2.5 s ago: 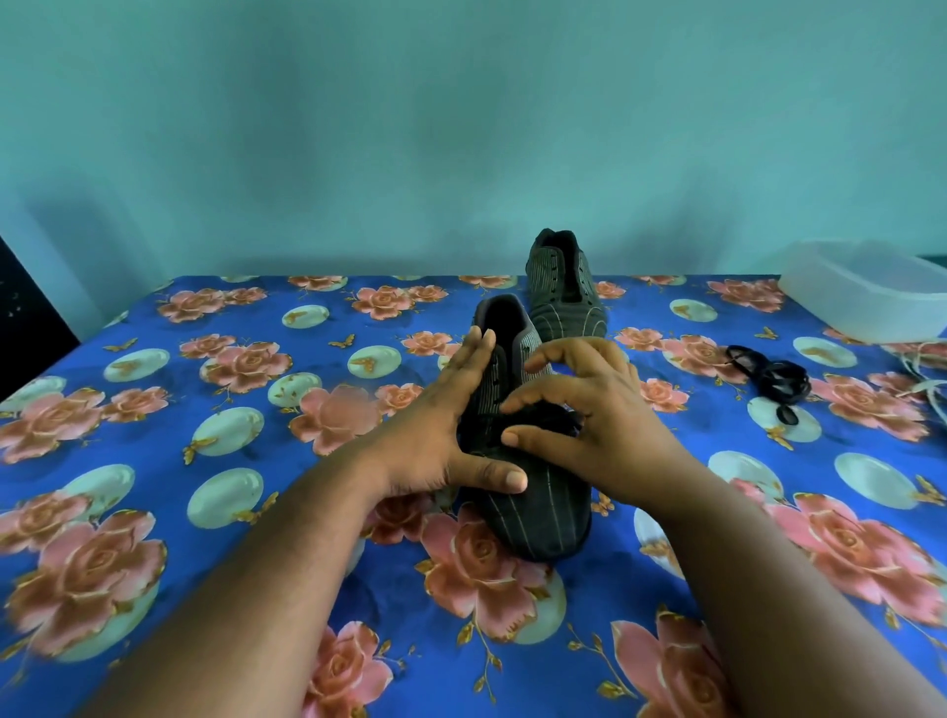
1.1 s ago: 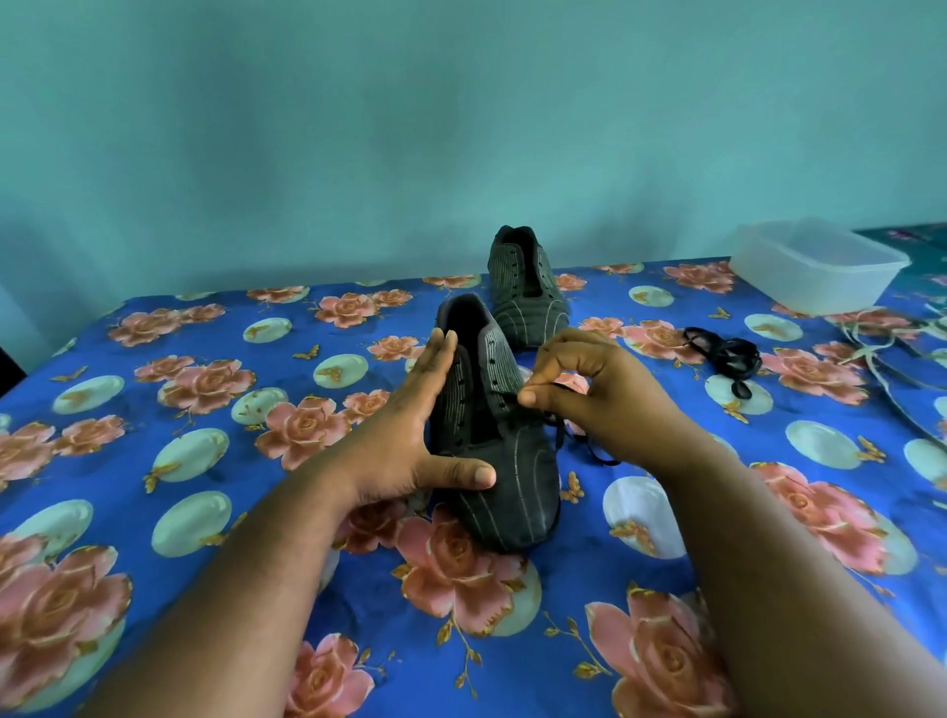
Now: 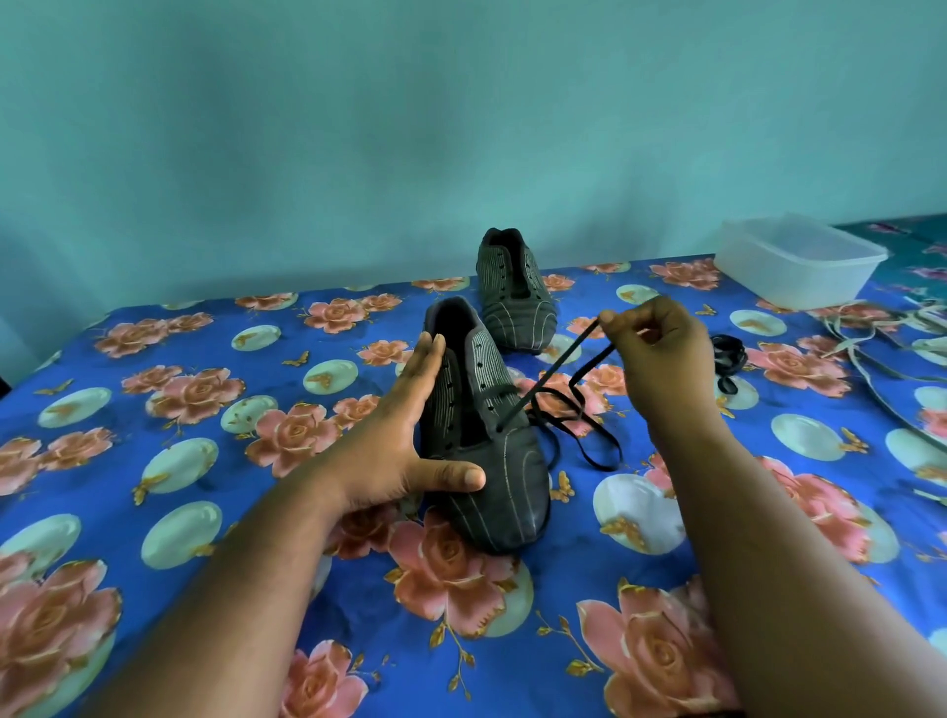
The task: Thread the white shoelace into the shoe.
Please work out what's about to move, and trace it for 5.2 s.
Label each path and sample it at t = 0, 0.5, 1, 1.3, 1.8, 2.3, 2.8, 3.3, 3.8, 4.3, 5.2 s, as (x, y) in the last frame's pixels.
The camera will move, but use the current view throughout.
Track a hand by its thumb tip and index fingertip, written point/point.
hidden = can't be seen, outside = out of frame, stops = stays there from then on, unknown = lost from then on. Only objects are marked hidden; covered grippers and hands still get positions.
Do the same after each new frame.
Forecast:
black shoelace: (574, 400) (567, 416) (570, 406) (574, 409) (579, 384) (709, 379) stops
white shoelace: (895, 400) (895, 400) (895, 400) (895, 400) (895, 400) (895, 400) (895, 400) (895, 400) (895, 400) outside hidden
left hand: (489, 482)/(444, 336) (489, 483)/(444, 335) (488, 481)/(443, 335) (487, 482)/(443, 334) (486, 456)/(444, 335) (484, 455)/(443, 335) (473, 389)/(429, 333) (454, 403)/(433, 332) (475, 380)/(442, 323) (731, 574)/(691, 492) (522, 498)/(526, 495)
right hand: (604, 310)/(616, 332) (507, 432)/(514, 416) (557, 335)/(567, 346) (610, 313)/(614, 326) (572, 387)/(570, 369) (550, 397)/(546, 377) (491, 367)/(505, 347) (489, 365)/(503, 326) (541, 383)/(557, 354) outside (542, 513)/(541, 518)

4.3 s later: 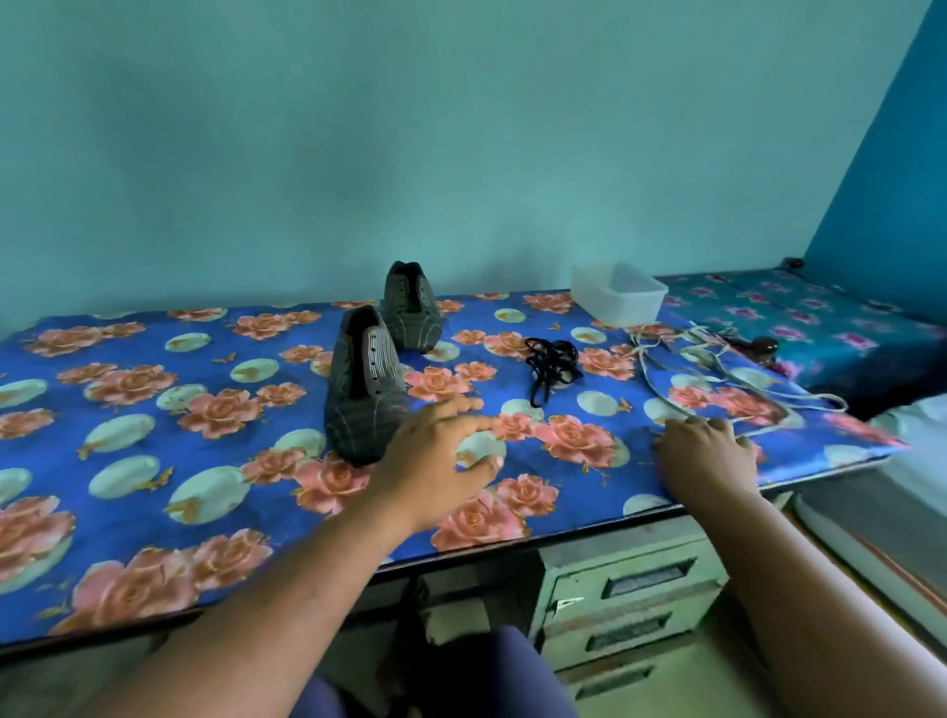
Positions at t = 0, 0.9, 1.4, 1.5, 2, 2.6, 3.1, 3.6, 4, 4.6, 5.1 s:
white shoelace: (740, 407) (545, 424) (505, 439) (502, 440) (497, 450) (491, 451) (494, 451) (510, 451) (530, 449) (508, 458) (496, 470)
left hand: (502, 457)/(495, 422) (376, 413)/(379, 412) (359, 456)/(363, 457) (356, 457)/(353, 464) (317, 483)/(320, 486) (356, 485)/(338, 485) (333, 492)/(321, 490) (361, 498)/(360, 467) (298, 484)/(284, 494) (355, 491)/(341, 487) (327, 483)/(322, 444)
right hand: (669, 441)/(671, 443) (390, 425)/(389, 428) (372, 451)/(377, 460) (369, 454)/(376, 465) (390, 461)/(396, 470) (365, 474)/(376, 482) (369, 481)/(381, 485) (364, 479)/(371, 484) (399, 474)/(408, 479) (369, 483)/(378, 491) (406, 470)/(412, 474)

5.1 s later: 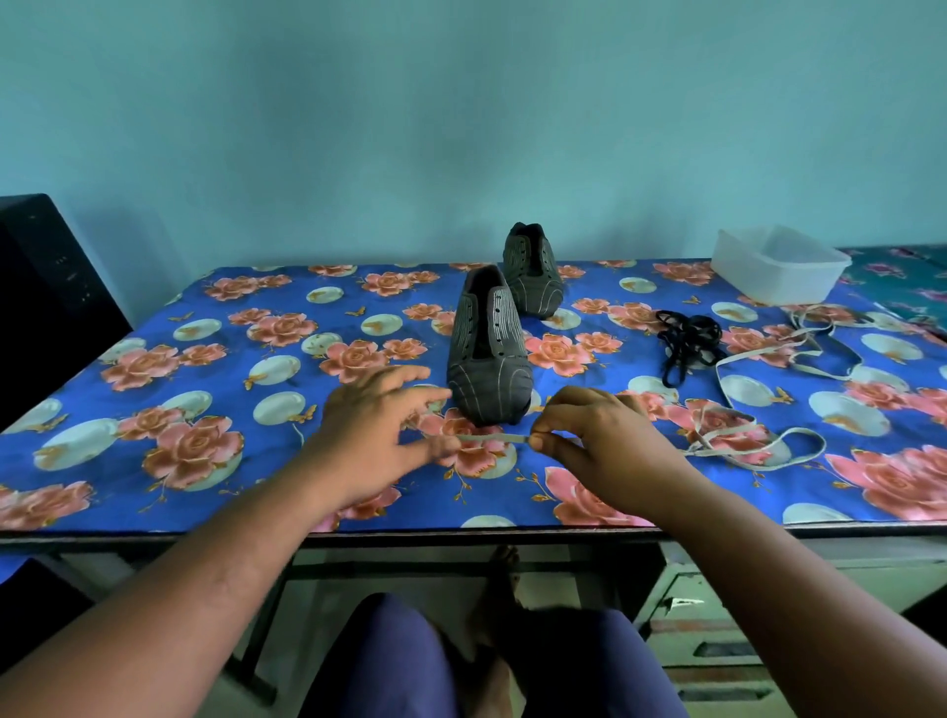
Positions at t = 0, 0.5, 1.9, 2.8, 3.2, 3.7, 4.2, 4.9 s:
dark grey shoe with white stitching: (490, 346) (490, 346) (490, 346) (490, 346) (490, 346) (490, 346) (489, 346) (506, 391)
white shoelace: (695, 450) (502, 432) (520, 429) (531, 423) (435, 416) (451, 398) (444, 420) (457, 427)
left hand: (457, 439)/(448, 400) (422, 424)/(406, 431) (515, 434)/(504, 432) (529, 430)/(516, 435) (405, 391)/(394, 400) (455, 390)/(438, 402) (469, 356)/(456, 344) (494, 422)/(482, 392)
right hand: (532, 437)/(536, 442) (556, 434)/(557, 441) (531, 425)/(529, 429) (540, 420)/(537, 426) (620, 409)/(617, 424) (651, 322)/(654, 339) (532, 351)/(528, 354) (567, 397)/(552, 387)

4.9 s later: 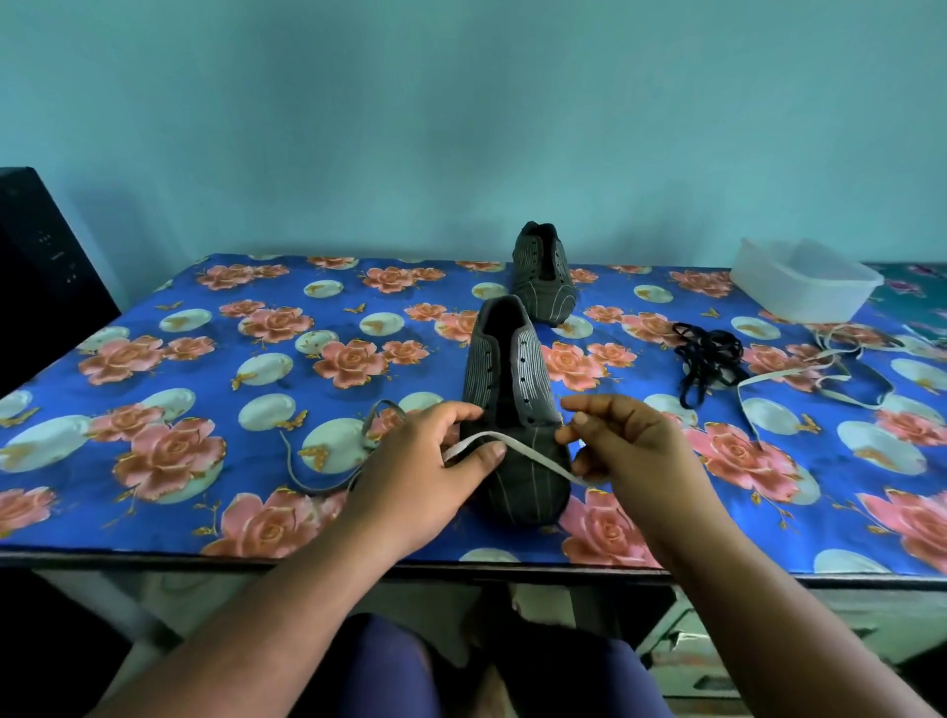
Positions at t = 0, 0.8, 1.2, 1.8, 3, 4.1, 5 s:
white shoelace: (459, 447) (474, 524) (477, 525) (476, 525) (507, 542) (540, 417) (550, 421)
left hand: (500, 444)/(488, 409) (498, 426)/(503, 405) (514, 410)/(517, 411) (525, 417)/(526, 420) (520, 457)/(480, 380) (521, 465)/(490, 392) (506, 449)/(476, 400)
right hand: (581, 419)/(566, 407) (553, 405)/(549, 403) (550, 413)/(546, 410) (540, 424)/(536, 421) (494, 420)/(500, 401) (550, 402)/(553, 365) (594, 413)/(603, 419)

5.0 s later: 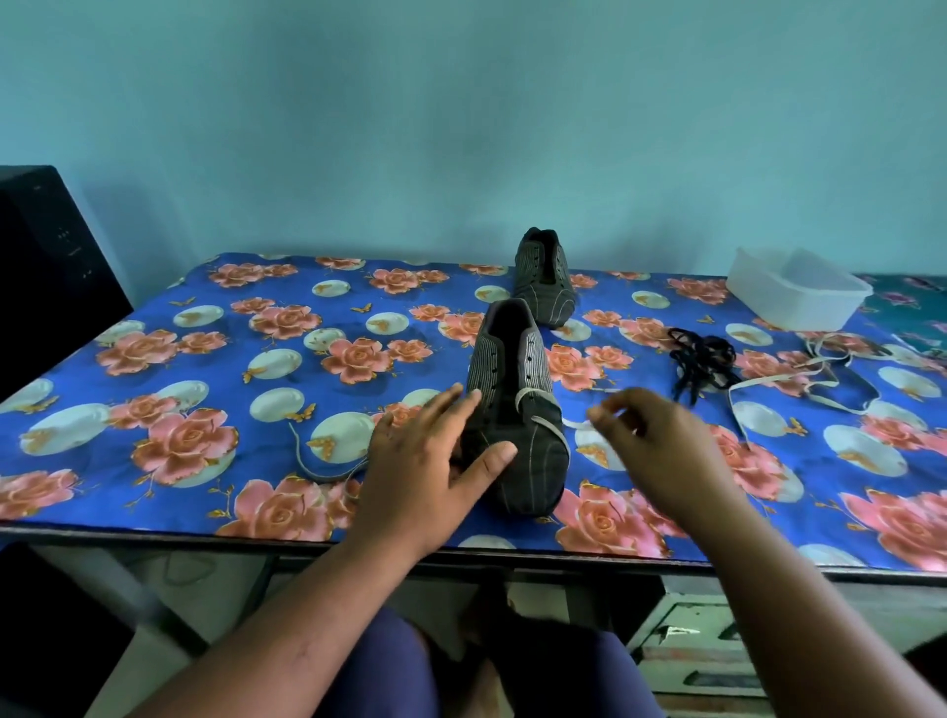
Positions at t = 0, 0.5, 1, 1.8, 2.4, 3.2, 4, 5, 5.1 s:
white shoelace: (547, 417) (550, 434) (549, 450) (485, 450) (488, 476) (522, 430) (526, 410) (561, 403) (561, 411)
left hand: (505, 441)/(478, 396) (321, 438)/(274, 427) (351, 411)/(355, 423) (460, 419)/(457, 422) (472, 408)/(469, 412) (496, 432)/(483, 417) (519, 439)/(487, 393) stops
right hand: (589, 410)/(598, 416) (568, 490)/(572, 493) (582, 495)/(578, 503) (528, 414)/(549, 432) (499, 409)/(498, 409) (553, 347)/(550, 343) (583, 332)/(577, 334) (659, 357)/(661, 355) (615, 354)/(603, 337)

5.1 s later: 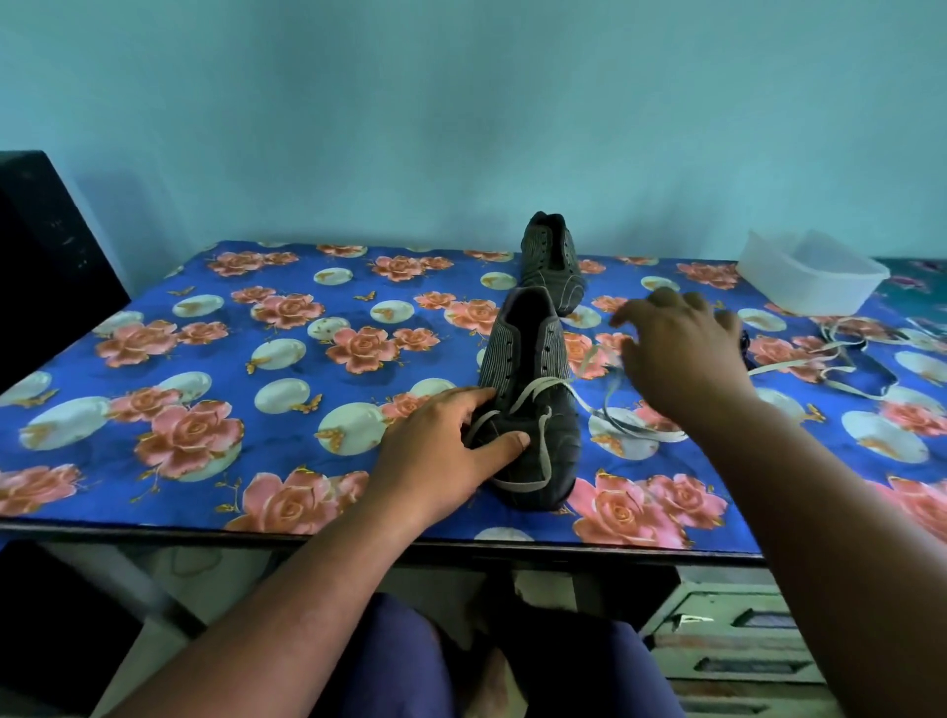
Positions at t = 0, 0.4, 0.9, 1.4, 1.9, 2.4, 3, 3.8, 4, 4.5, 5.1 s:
white shoelace: (577, 400) (536, 410) (570, 362) (546, 383) (531, 393) (524, 394) (556, 372) (532, 383) (527, 380) (528, 390) (537, 390)
left hand: (532, 431)/(501, 387) (524, 434)/(499, 380) (527, 435)/(501, 388) (533, 442)/(499, 386) (530, 444)/(498, 385) (531, 448)/(498, 385) (534, 384)/(514, 363) (502, 391)/(505, 401) (489, 391)/(491, 396) (499, 402)/(504, 401) (495, 414)/(509, 396)
right hand: (630, 340)/(617, 323) (529, 387)/(532, 383) (634, 301)/(635, 299) (579, 359)/(585, 362) (538, 369)/(527, 352) (535, 335)/(530, 337) (555, 368)/(594, 424) (549, 374)/(544, 362) (547, 373)/(546, 363) (544, 337)/(543, 340) (554, 313)/(558, 314)

